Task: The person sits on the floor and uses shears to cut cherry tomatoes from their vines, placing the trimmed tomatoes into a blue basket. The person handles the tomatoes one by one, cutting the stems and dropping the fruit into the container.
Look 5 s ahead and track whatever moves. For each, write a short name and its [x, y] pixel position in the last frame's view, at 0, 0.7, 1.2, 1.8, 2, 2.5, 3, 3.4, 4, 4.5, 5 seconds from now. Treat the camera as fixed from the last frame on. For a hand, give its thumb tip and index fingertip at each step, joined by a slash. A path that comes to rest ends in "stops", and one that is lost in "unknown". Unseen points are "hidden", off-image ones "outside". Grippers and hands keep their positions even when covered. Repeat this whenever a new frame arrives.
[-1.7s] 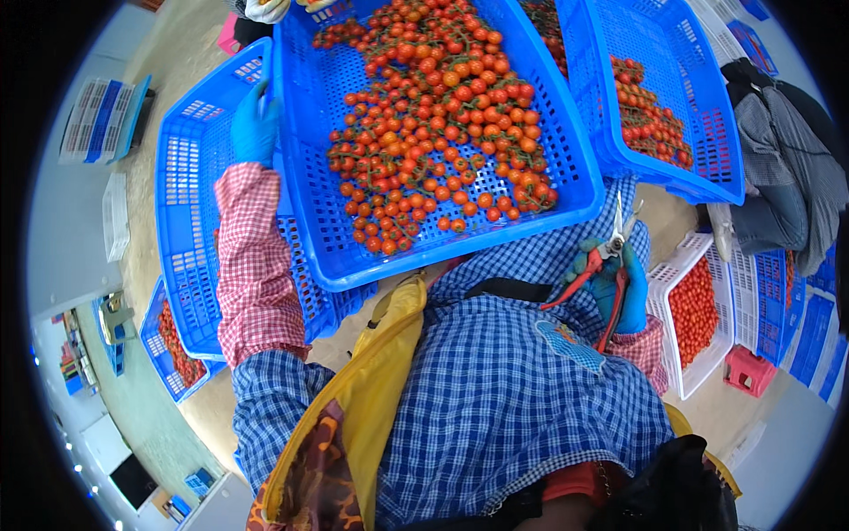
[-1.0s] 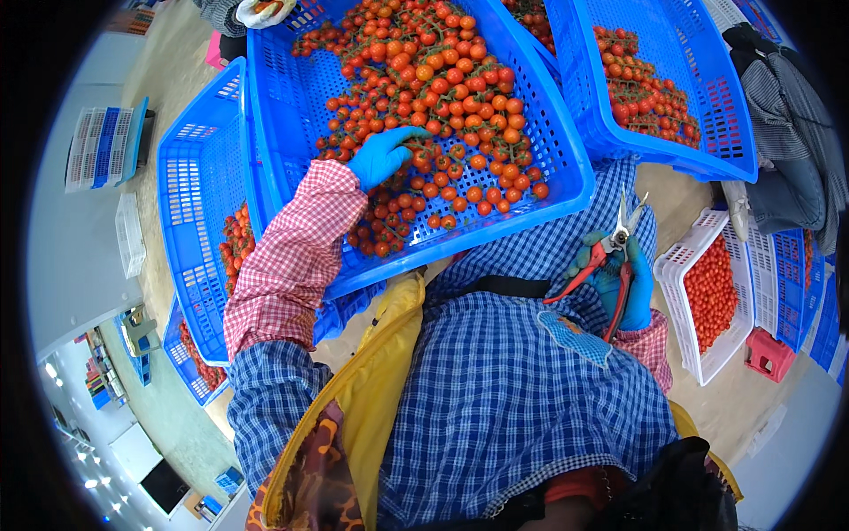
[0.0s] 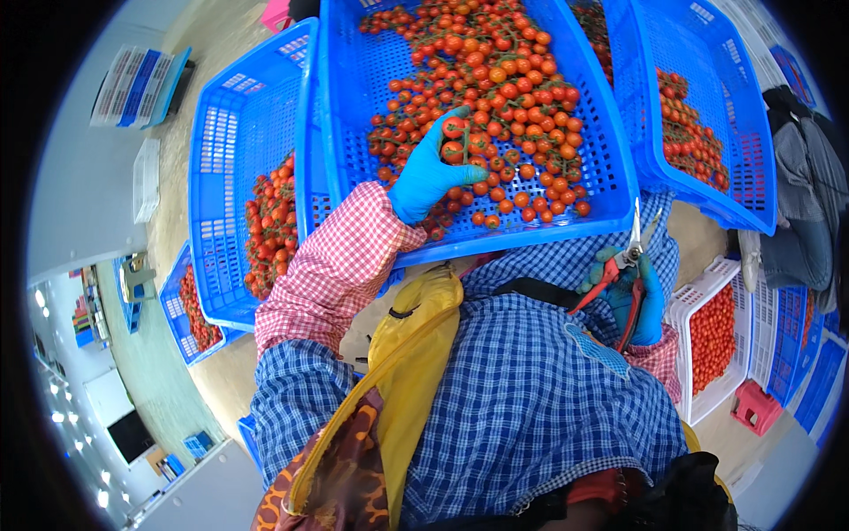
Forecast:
red-handled shears: [626, 265] [616, 260] [634, 267] [641, 275] [644, 276] [640, 271] [639, 267] [640, 269] [638, 271] [639, 274] [635, 268]
cluster of five cherry tomatoes: [458, 141] [265, 225] hidden hidden hidden hidden hidden hidden hidden hidden hidden
orange-red cherry tomato cluster: hidden hidden hidden hidden [513, 177] [481, 145] [365, 136] hidden hidden hidden hidden
orange-red cherry tomato cluster: hidden hidden hidden hidden hidden hidden hidden hidden hidden [516, 172] [474, 164]
left hand: [485, 176]/[469, 112] [286, 226]/[251, 216] [506, 142]/[527, 115] [473, 177]/[489, 167] [505, 196]/[523, 165] [460, 131]/[504, 140] [357, 145]/[369, 110] [416, 135]/[419, 102] [534, 173]/[552, 153] [506, 172]/[519, 157] [456, 185]/[489, 140]
right hand: [647, 253]/[602, 255] [638, 241]/[596, 247] [653, 257]/[614, 254] [660, 265]/[619, 261] [663, 267]/[622, 264] [660, 263]/[618, 260] [659, 257]/[616, 257] [660, 259]/[617, 257] [662, 261]/[619, 255] [660, 264]/[619, 260] [656, 259]/[613, 257]

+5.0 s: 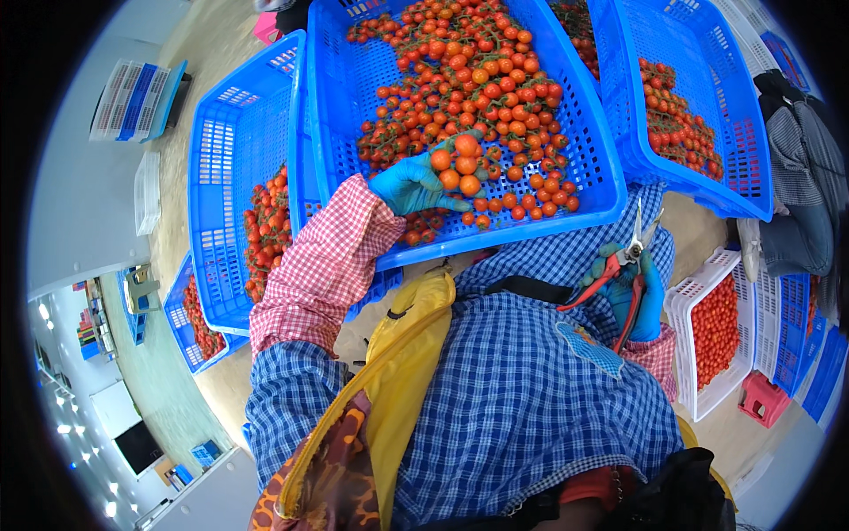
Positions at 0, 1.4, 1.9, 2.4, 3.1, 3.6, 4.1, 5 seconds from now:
red-handled shears: [626, 260] [644, 269] [637, 267] [632, 266] [609, 269] [611, 266] [612, 267] [622, 269]
small cherry tomato sprig: hidden hidden [496, 168] [463, 176] hidden hidden hidden hidden
small cherry tomato cluster: hidden hidden hidden hidden hidden [480, 154] [446, 136] hidden
left hand: [441, 186]/[474, 140] [456, 181]/[477, 174] [489, 174]/[506, 159] [448, 180]/[476, 166] [521, 164]/[500, 139] [462, 151]/[497, 131] [439, 148]/[448, 127] [513, 143]/[526, 116]
right hand: [647, 250]/[604, 250] [663, 258]/[624, 256] [656, 259]/[614, 257] [650, 255]/[608, 253] [625, 257]/[584, 260] [627, 254]/[585, 258] [630, 255]/[587, 258] [640, 259]/[597, 260]

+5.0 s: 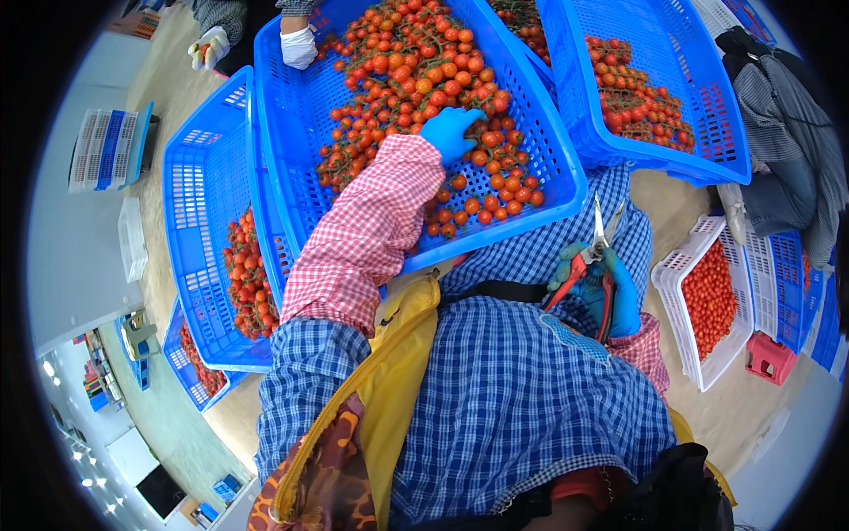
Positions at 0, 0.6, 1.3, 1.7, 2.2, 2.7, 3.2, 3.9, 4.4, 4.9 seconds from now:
red-handled shears: [593, 259] [581, 256] [484, 238] [475, 237] [487, 239] [538, 228] [566, 230] [610, 254] [611, 245] [612, 242]
red cherry tomato cluster: [478, 129] [423, 158] [425, 182] [420, 192] [348, 216] hidden hidden hidden hidden hidden
left hand: [471, 145]/[480, 116] [412, 170]/[421, 134] [427, 218]/[436, 155] [420, 227]/[430, 161] [304, 230]/[339, 178] [227, 312]/[227, 298] [262, 246]/[248, 235] [425, 179]/[443, 163] [449, 167]/[459, 149] [447, 160]/[466, 153]
right hand: [611, 247]/[566, 253] [595, 242]/[553, 254] [466, 236]/[477, 268] [457, 235]/[474, 270] [491, 211]/[461, 246] [551, 196]/[510, 223] [591, 206]/[547, 217] [631, 238]/[588, 241] [630, 228]/[588, 231] [631, 228]/[589, 230]

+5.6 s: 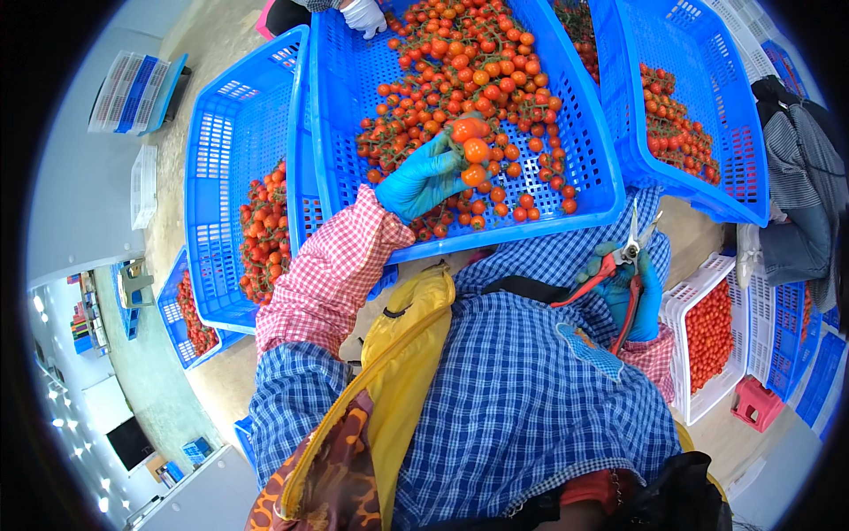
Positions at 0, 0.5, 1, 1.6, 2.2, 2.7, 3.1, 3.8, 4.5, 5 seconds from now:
red-handled shears: [625, 260] [578, 274] [619, 248] [648, 275] [630, 264] [618, 256] [634, 263] [649, 272] [627, 264] [623, 260]
cherry tomato cluster on green vine: [472, 149] [458, 154] [250, 245] hidden hidden hidden hidden hidden hidden hidden
cluster of four cherry tomatoes: hidden hidden hidden [559, 182] [464, 148] [259, 215] hidden hidden hidden hidden
red cherry tomato cluster: hidden hidden hidden hidden hidden hidden hidden [539, 103] [490, 134] [466, 134]
left hand: [456, 154]/[474, 121] [446, 168]/[450, 115] [254, 242]/[237, 238] [543, 185]/[564, 163] [430, 108]/[488, 126] [272, 207]/[252, 197] [460, 186]/[488, 151] [541, 117]/[543, 88] [490, 161]/[497, 109] [431, 105]/[470, 106]
right hand: [644, 249]/[600, 250] [585, 290]/[543, 270] [626, 248]/[597, 234] [653, 274]/[623, 257] [636, 270]/[604, 253] [626, 257]/[593, 246] [642, 268]/[608, 252] [654, 276]/[623, 257] [632, 267]/[600, 252] [632, 266]/[597, 252]

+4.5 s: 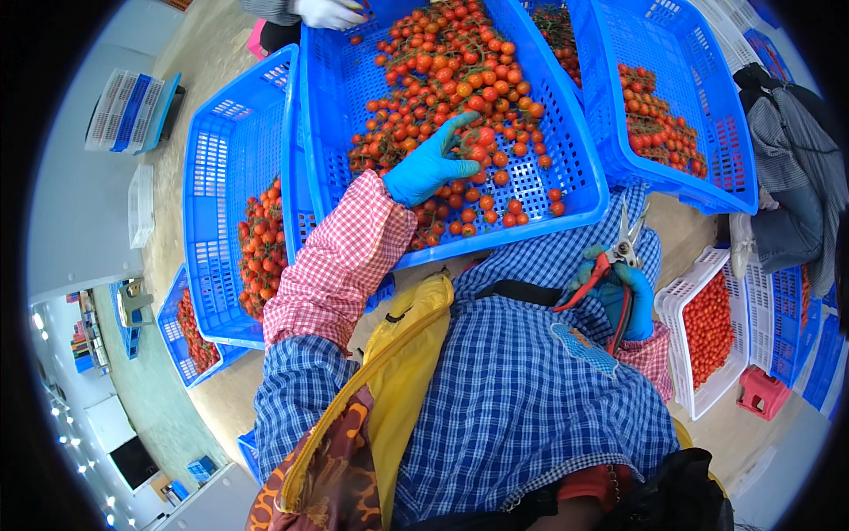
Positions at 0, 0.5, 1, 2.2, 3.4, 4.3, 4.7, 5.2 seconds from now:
red-handled shears: [617, 263] [613, 259] [609, 258] [615, 255] [603, 255] [607, 257] [604, 254] [536, 226]
red cherry tomato cluster: [475, 143] [451, 145] [271, 177] hidden hidden hidden hidden hidden
orange and red tomato cluster: hidden hidden hidden hidden hidden [434, 122] [425, 130] [468, 149]
left hand: [476, 170]/[480, 118] [415, 118]/[454, 117] [270, 167]/[265, 167] [402, 145]/[402, 135] [380, 107]/[436, 118] [418, 139]/[433, 110] [420, 118]/[430, 120] [461, 182]/[468, 138]
right hand: [622, 266]/[589, 253] [621, 265]/[587, 253] [617, 257]/[586, 246] [620, 258]/[588, 248] [614, 259]/[578, 249] [615, 260]/[582, 249] [611, 260]/[578, 248] [523, 242]/[524, 253]

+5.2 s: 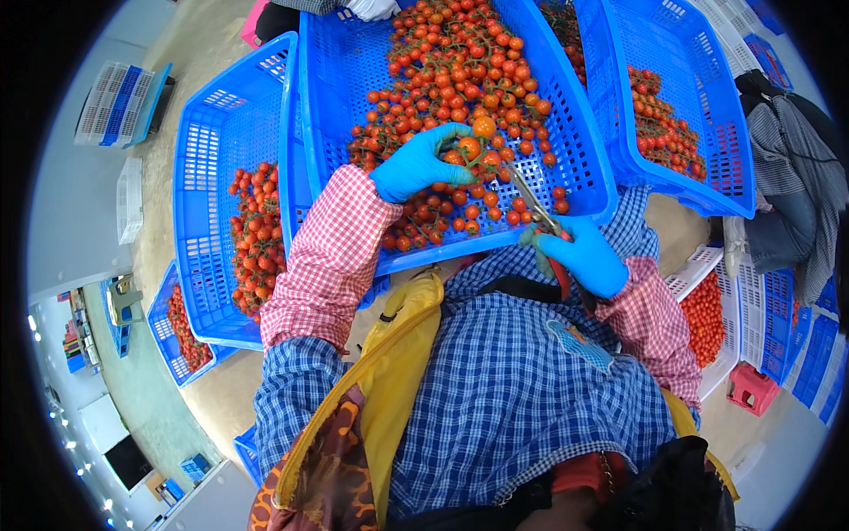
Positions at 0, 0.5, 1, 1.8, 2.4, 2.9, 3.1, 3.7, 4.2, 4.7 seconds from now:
red-handled shears: [545, 223] [534, 228] [533, 236] [603, 250] [610, 256] [617, 255] [621, 256] [624, 258] [624, 258] [631, 259]
orange and red tomato cluster: [478, 145] [480, 165] [469, 177] hidden hidden hidden hidden hidden hidden hidden
cherry tomato sprig: hidden hidden hidden hidden hidden [415, 192] [429, 166] hidden hidden hidden
left hand: [470, 178]/[477, 134] [472, 205]/[487, 156] [462, 207]/[475, 156] [403, 136]/[414, 108] [447, 143]/[461, 121] [401, 196]/[417, 194] [423, 142]/[433, 130] [504, 148]/[518, 125] [487, 175]/[510, 173] [473, 160]/[488, 151]
right hand: [534, 239]/[532, 249] [524, 242]/[539, 262] [532, 241]/[529, 266] [621, 246]/[586, 232] [626, 250]/[590, 242] [632, 254]/[594, 243] [635, 255]/[598, 243] [638, 256]/[602, 245] stops

